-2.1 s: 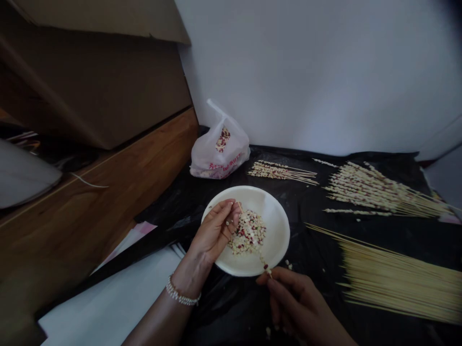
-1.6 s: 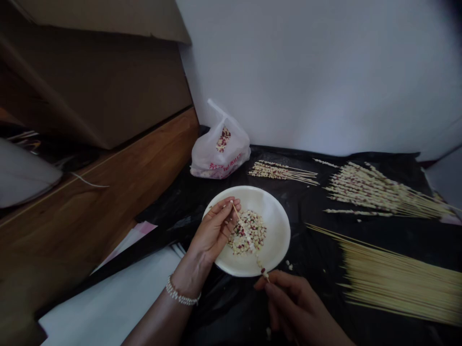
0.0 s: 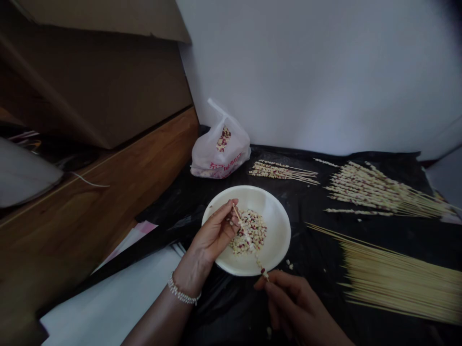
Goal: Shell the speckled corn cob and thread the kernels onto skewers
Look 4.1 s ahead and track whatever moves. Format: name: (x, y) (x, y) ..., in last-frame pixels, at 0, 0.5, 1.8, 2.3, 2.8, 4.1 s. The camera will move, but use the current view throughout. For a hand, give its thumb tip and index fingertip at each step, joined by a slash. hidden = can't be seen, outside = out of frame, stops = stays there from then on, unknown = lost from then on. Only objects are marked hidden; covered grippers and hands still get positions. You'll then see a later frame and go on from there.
bamboo skewer threaded with corn kernels: (255, 252) (254, 253) (265, 244) (264, 246) (257, 249) (255, 252)
left hand: (234, 203)/(235, 200) (239, 206)/(239, 204) (241, 210)/(245, 206) (239, 218)/(241, 202) (236, 209)/(237, 197) (236, 206)/(234, 196)
right hand: (261, 280)/(253, 294) (262, 280)/(253, 294) (271, 268)/(262, 282) (270, 271)/(260, 284) (264, 278)/(255, 290) (264, 278)/(255, 296)

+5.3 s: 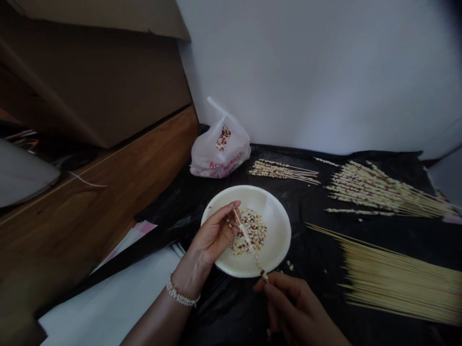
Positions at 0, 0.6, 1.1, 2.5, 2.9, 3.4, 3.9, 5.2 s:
bamboo skewer threaded with corn kernels: (253, 253) (259, 253) (260, 249) (282, 238) (253, 255) (260, 249) (261, 250) (257, 253)
left hand: (235, 205)/(237, 202) (244, 208)/(248, 209) (243, 211)/(248, 207) (237, 205)/(250, 211) (204, 192)/(229, 186) (228, 215)/(233, 194) (234, 210)/(236, 197) (233, 205)/(234, 197)
right hand: (262, 281)/(253, 297) (264, 278)/(254, 290) (266, 278)/(255, 289) (283, 261)/(271, 270) (262, 287)/(256, 304) (268, 276)/(259, 291) (268, 278)/(259, 293) (265, 281)/(257, 299)

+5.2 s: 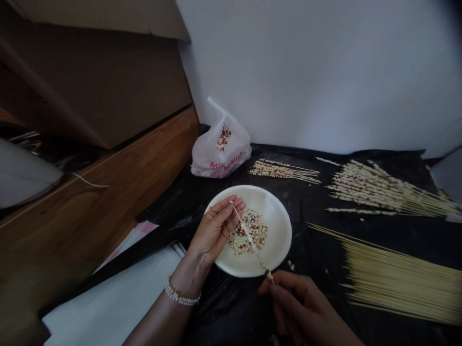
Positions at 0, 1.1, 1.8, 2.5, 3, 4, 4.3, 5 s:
left hand: (233, 205)/(235, 197) (240, 206)/(239, 202) (233, 204)/(236, 202) (244, 212)/(242, 212) (248, 217)/(245, 219) (228, 208)/(232, 198) (236, 217)/(236, 198) (236, 207)/(239, 200)

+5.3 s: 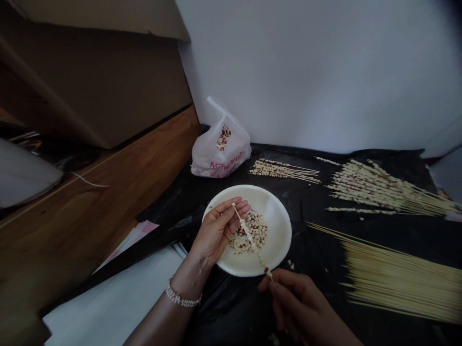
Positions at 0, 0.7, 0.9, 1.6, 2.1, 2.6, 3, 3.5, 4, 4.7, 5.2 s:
bamboo skewer threaded with corn kernels: (258, 252) (257, 252) (256, 251) (256, 251) (255, 251) (253, 253) (254, 253) (255, 252) (254, 253) (265, 246) (267, 246)
left hand: (237, 206)/(240, 199) (231, 202)/(240, 200) (232, 204)/(238, 200) (232, 206)/(231, 197) (231, 205)/(229, 197) (232, 206)/(228, 198) (235, 204)/(229, 198) (231, 202)/(233, 199) (236, 203)/(237, 202) (245, 207)/(251, 214) (245, 210)/(247, 207)
right hand: (265, 280)/(257, 295) (264, 278)/(257, 293) (264, 280)/(256, 295) (265, 281)/(257, 295) (264, 280)/(255, 296) (262, 281)/(252, 295) (263, 282)/(253, 297) (264, 280)/(254, 298) (263, 279)/(253, 296) (271, 272)/(262, 290) (272, 270)/(262, 283)

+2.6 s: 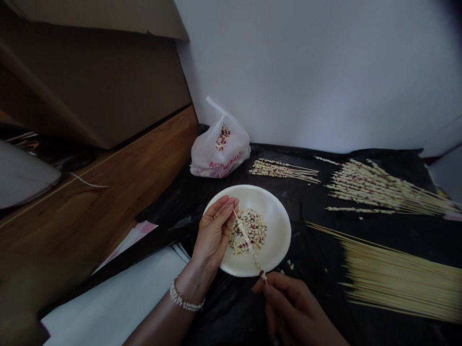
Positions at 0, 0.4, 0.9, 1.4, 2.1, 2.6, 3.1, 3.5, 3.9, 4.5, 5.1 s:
bamboo skewer threaded with corn kernels: (253, 253) (254, 253) (255, 252) (254, 253) (264, 247) (267, 246) (260, 250) (288, 237) (288, 234) (284, 233) (275, 243)
left hand: (231, 206)/(228, 198) (234, 204)/(228, 198) (230, 202)/(232, 199) (236, 203)/(236, 203) (245, 208)/(250, 214) (244, 211)/(246, 207) (242, 210)/(242, 204) (244, 216)/(245, 211) (259, 237)/(260, 218) (253, 237)/(258, 242) (236, 211)/(243, 201)
right hand: (262, 282)/(251, 296) (262, 282)/(252, 297) (263, 281)/(254, 298) (262, 280)/(253, 296) (270, 272)/(262, 290) (272, 270)/(262, 283) (266, 276)/(258, 290) (291, 258)/(279, 265) (291, 257)/(279, 259) (287, 257)/(276, 262) (280, 266)/(269, 276)

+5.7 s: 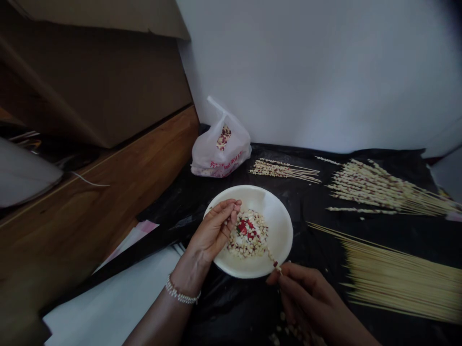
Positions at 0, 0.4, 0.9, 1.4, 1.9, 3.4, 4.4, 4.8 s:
bamboo skewer threaded with corn kernels: (266, 247) (263, 250) (260, 253) (259, 253) (259, 254) (266, 256) (268, 249) (265, 251)
left hand: (235, 207)/(233, 201) (233, 206)/(231, 198) (231, 204)/(232, 199) (231, 205)/(232, 200) (234, 204)/(234, 202) (240, 209)/(239, 209) (238, 212)/(240, 201) (228, 205)/(229, 197)
right hand: (275, 272)/(264, 288) (273, 274)/(264, 289) (270, 279)/(262, 298) (268, 280)/(261, 299) (269, 280)/(260, 297) (279, 278)/(266, 293) (276, 273)/(266, 288) (277, 276)/(265, 289)

